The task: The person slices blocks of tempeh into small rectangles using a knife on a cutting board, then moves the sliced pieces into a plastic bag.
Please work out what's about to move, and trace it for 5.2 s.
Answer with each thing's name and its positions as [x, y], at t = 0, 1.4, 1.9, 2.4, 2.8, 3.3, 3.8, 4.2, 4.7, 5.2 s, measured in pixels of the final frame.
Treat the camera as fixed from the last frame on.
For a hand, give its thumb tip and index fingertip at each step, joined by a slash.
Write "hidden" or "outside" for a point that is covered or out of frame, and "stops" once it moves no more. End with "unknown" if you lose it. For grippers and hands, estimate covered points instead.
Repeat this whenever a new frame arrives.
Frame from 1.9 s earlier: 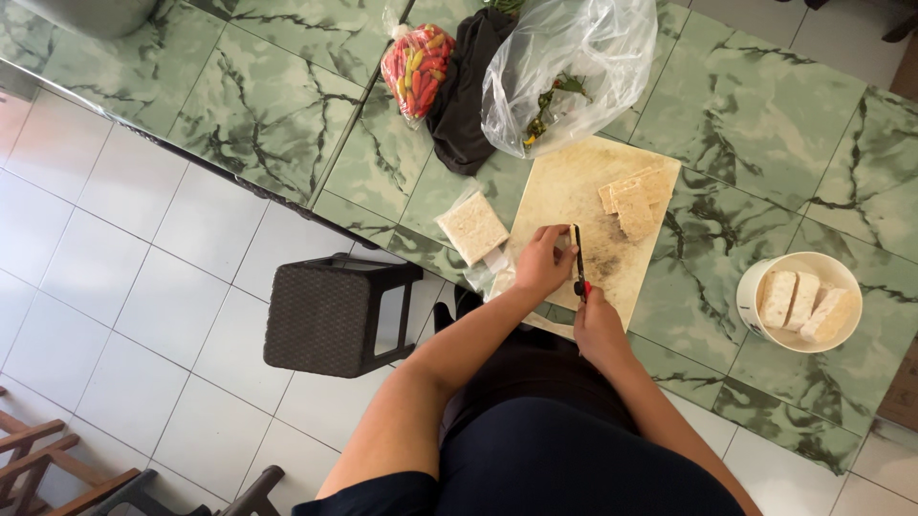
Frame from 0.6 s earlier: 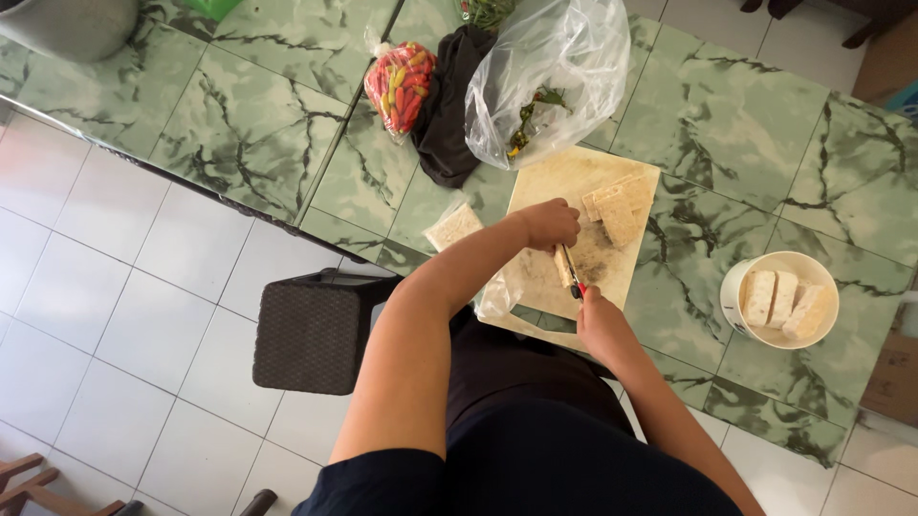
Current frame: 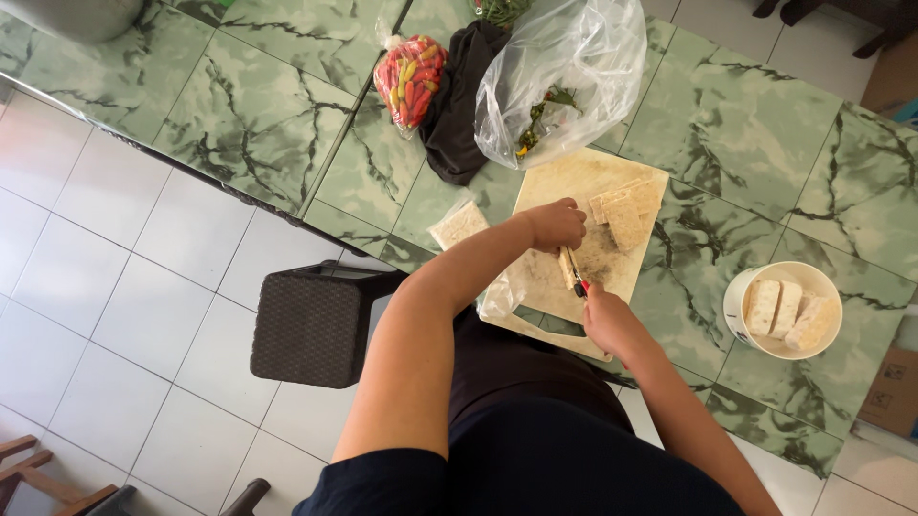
red-handled knife: [579, 287] [583, 300] [582, 302] [580, 302] [580, 301] [577, 297] [585, 308] [582, 306] [585, 303] [587, 313]
left hand: [553, 256]/[560, 249] [556, 270]/[562, 266] [558, 284]/[564, 273] [558, 285]/[562, 275] [557, 285]/[563, 275] [556, 285]/[561, 274] [558, 283]/[564, 274] [558, 284]/[562, 273] [555, 279]/[565, 268] [557, 286]/[562, 277]
right hand: [587, 304]/[593, 299] [587, 315]/[593, 315] [586, 318]/[592, 319] [585, 318]/[593, 312] [586, 319]/[593, 312] [585, 315]/[590, 307] [593, 326]/[601, 320] [590, 327]/[598, 306] [595, 322]/[599, 314] [598, 332]/[600, 322]

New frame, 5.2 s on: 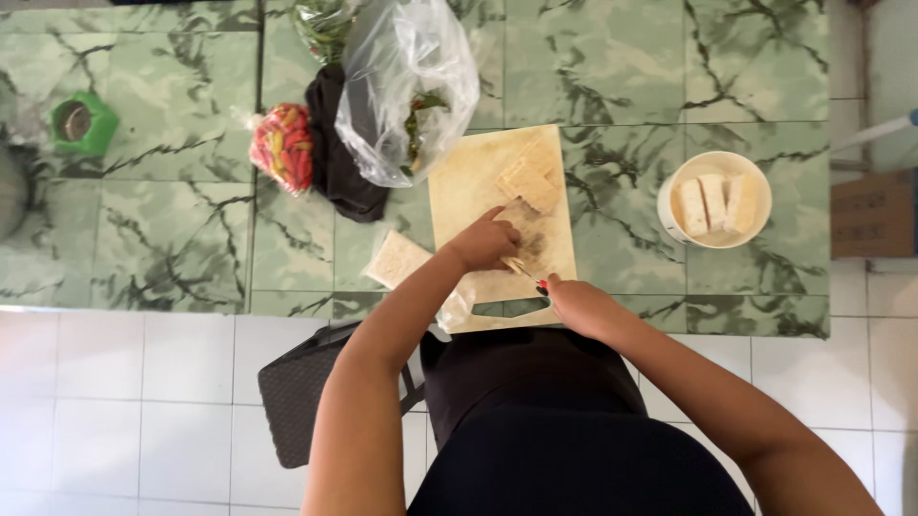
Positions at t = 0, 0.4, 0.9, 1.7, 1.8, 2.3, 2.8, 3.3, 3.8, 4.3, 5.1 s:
red-handled knife: [542, 288] [541, 286] [542, 286] [616, 287] [609, 276] [579, 245] [573, 228] [588, 224] [579, 229] [546, 275] [538, 275]
small tempeh slab: [515, 264] [512, 262] [516, 262] [509, 208] [511, 217] [534, 227] [543, 228] [551, 229] [541, 235] [504, 207] [511, 212]
left hand: [507, 274]/[509, 263] [508, 274]/[508, 263] [508, 273]/[508, 261] [515, 218]/[514, 199] [511, 204]/[520, 192] [492, 210]/[533, 201] [533, 224]/[544, 209] [527, 227]/[541, 213] [523, 222]/[553, 214] [481, 199]/[505, 185] [484, 199]/[515, 196]
right hand: [559, 301]/[558, 291] [557, 299]/[556, 289] [556, 299]/[558, 288] [618, 305]/[619, 302] [609, 293]/[606, 287] [559, 274]/[571, 252] [542, 262]/[561, 235] [568, 247]/[575, 232] [561, 247]/[579, 231] [552, 288]/[554, 277] [542, 290]/[540, 289]

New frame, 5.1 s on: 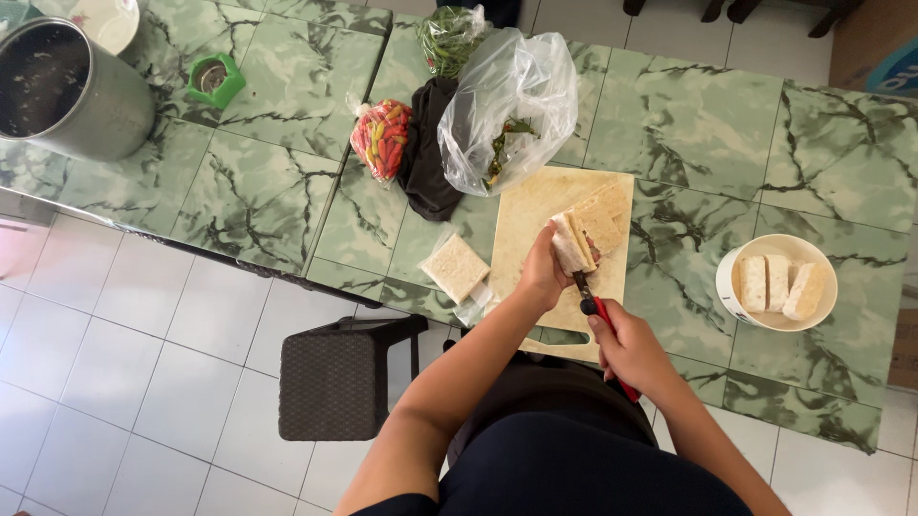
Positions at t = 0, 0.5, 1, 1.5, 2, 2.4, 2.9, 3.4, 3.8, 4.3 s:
red-handled knife: [588, 304] [586, 306] [582, 313] [578, 314] [657, 339] [682, 353] [664, 336] [571, 291] [485, 257] [439, 239]
small tempeh slab: [572, 244] [570, 247] [567, 254] [559, 252] [592, 232] [599, 245] [587, 212] stops
plastic-wrapped tempeh block: [456, 268] [456, 268] [456, 268] [456, 268] [456, 268] [456, 268] [456, 268] [447, 232] [410, 245] [381, 251]
left hand: [550, 226]/[580, 230] [547, 228]/[574, 236] [546, 233]/[573, 247] [539, 233]/[563, 239] [585, 238]/[588, 218] [597, 241]/[614, 232] [580, 216]/[588, 200] [468, 252]/[445, 203] [453, 274]/[429, 217] [431, 274]/[422, 229]
right hand: [589, 318]/[587, 318] [588, 320]/[596, 320] [584, 323]/[594, 326] [580, 324]/[587, 333] [659, 351]/[663, 363] [681, 365]/[681, 377] [664, 349]/[665, 358] [571, 305]/[575, 306] [481, 276]/[488, 266] [425, 256]/[437, 250]

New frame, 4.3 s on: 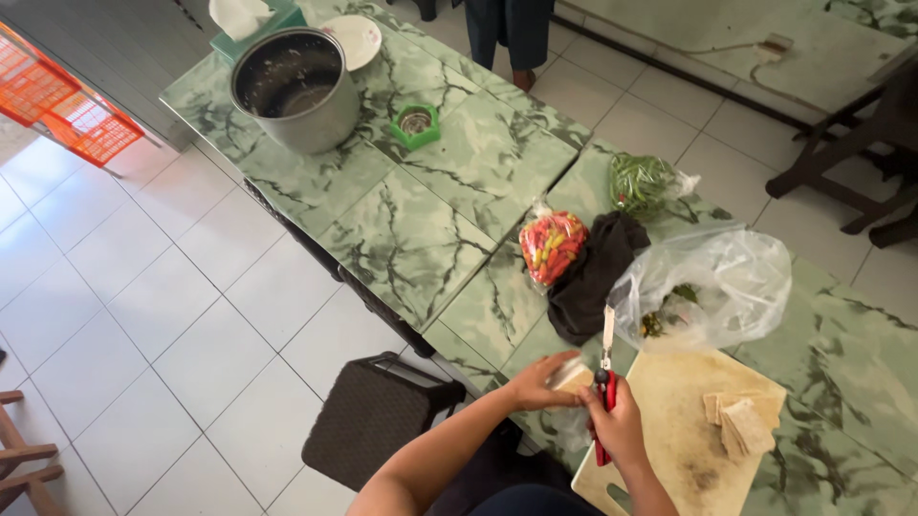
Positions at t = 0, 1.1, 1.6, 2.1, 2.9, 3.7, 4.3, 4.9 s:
red-handled knife: [604, 378] [669, 416] [698, 435] [698, 451] [681, 451] [664, 434] [650, 395] [648, 391]
plastic-wrapped tempeh block: [572, 378] [638, 410] [663, 439] [670, 453] [662, 490] [644, 481] [625, 459] [634, 447]
left hand: [575, 405]/[575, 351] [636, 408]/[607, 360] [664, 446]/[630, 378] [661, 456]/[638, 385] [649, 491]/[669, 429] [638, 490]/[646, 438] [626, 479]/[638, 424] [642, 447]/[640, 413]
right hand: [584, 388]/[595, 387] [629, 437]/[660, 426] [669, 457]/[686, 442] [684, 460]/[702, 448] [655, 478]/[664, 454] [654, 450]/[656, 441] [635, 421]/[641, 409] [639, 415]/[640, 400]

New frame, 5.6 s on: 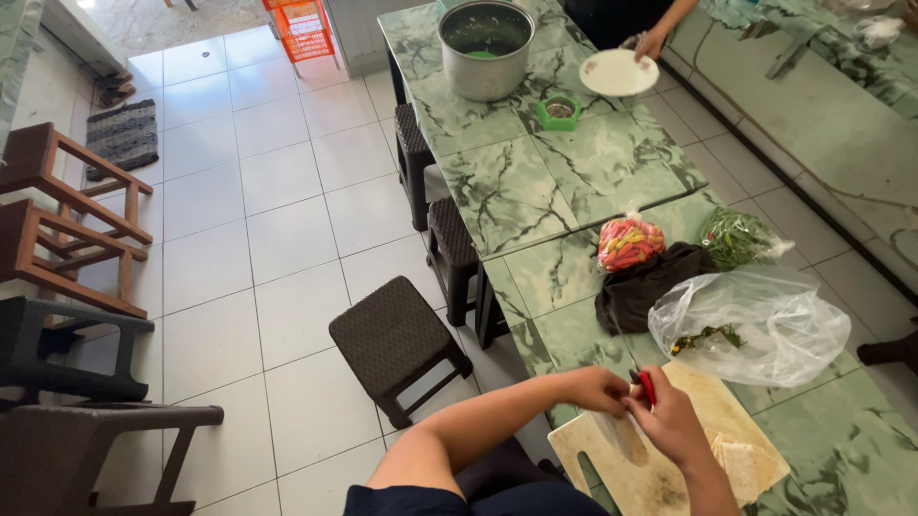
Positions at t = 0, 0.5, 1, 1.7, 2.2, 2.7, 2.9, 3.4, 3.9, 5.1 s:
red-handled knife: [643, 381] [659, 378] [672, 428] [667, 444] [679, 469] [680, 512] [652, 510] [632, 497] [627, 497] [631, 489]
plastic-wrapped tempeh block: [625, 427] [612, 364] [623, 380] [622, 436] [610, 443] [627, 453] [635, 453] [643, 459] stops
left hand: [623, 417]/[625, 406] [595, 375]/[590, 374] [594, 363]/[593, 364] [598, 437]/[593, 434] [572, 417]/[564, 373] [601, 470]/[625, 414] [610, 481]/[625, 410] [606, 478]/[632, 422] [609, 480]/[633, 423] [608, 479]/[643, 434]
right hand: [625, 400]/[637, 380] [636, 386]/[649, 378] [644, 428]/[653, 430] [635, 453]/[659, 452] [665, 469]/[675, 470] outside/[671, 509] outside/[646, 514] [623, 514]/[629, 512] [619, 513]/[628, 515] [625, 502]/[633, 506]

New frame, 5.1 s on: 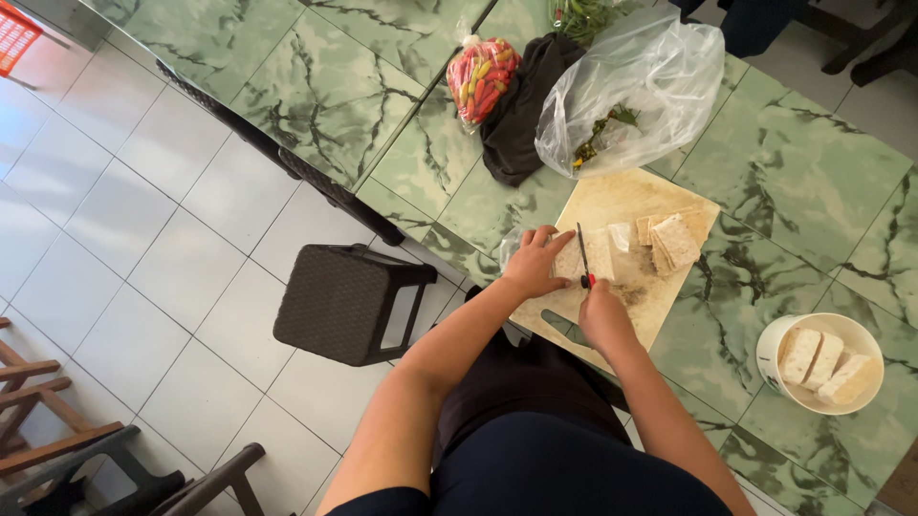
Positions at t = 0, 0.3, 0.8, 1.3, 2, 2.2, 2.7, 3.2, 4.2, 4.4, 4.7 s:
red-handled knife: [588, 281] [585, 266] [587, 281] [588, 294] [596, 336] [612, 355] [619, 286] [611, 273] [607, 287] stops
plastic-wrapped tempeh block: [581, 255] [580, 254] [583, 257] [584, 259] [585, 261] [586, 257] [581, 266] [575, 296] [580, 311] stops
left hand: [566, 288]/[573, 232] [566, 286]/[570, 230] [567, 287]/[570, 233] [569, 286]/[571, 232] [568, 287]/[570, 233] [570, 288]/[569, 232] [580, 284]/[568, 252] [574, 298]/[582, 285] [577, 296]/[573, 285] stops
right hand: [589, 295]/[597, 293] [585, 281]/[593, 282] [586, 296]/[593, 300] [589, 309]/[597, 310] [596, 351]/[604, 350] [614, 369]/[621, 377] [609, 298]/[616, 286] [584, 296]/[602, 274] [584, 322]/[606, 284] stops

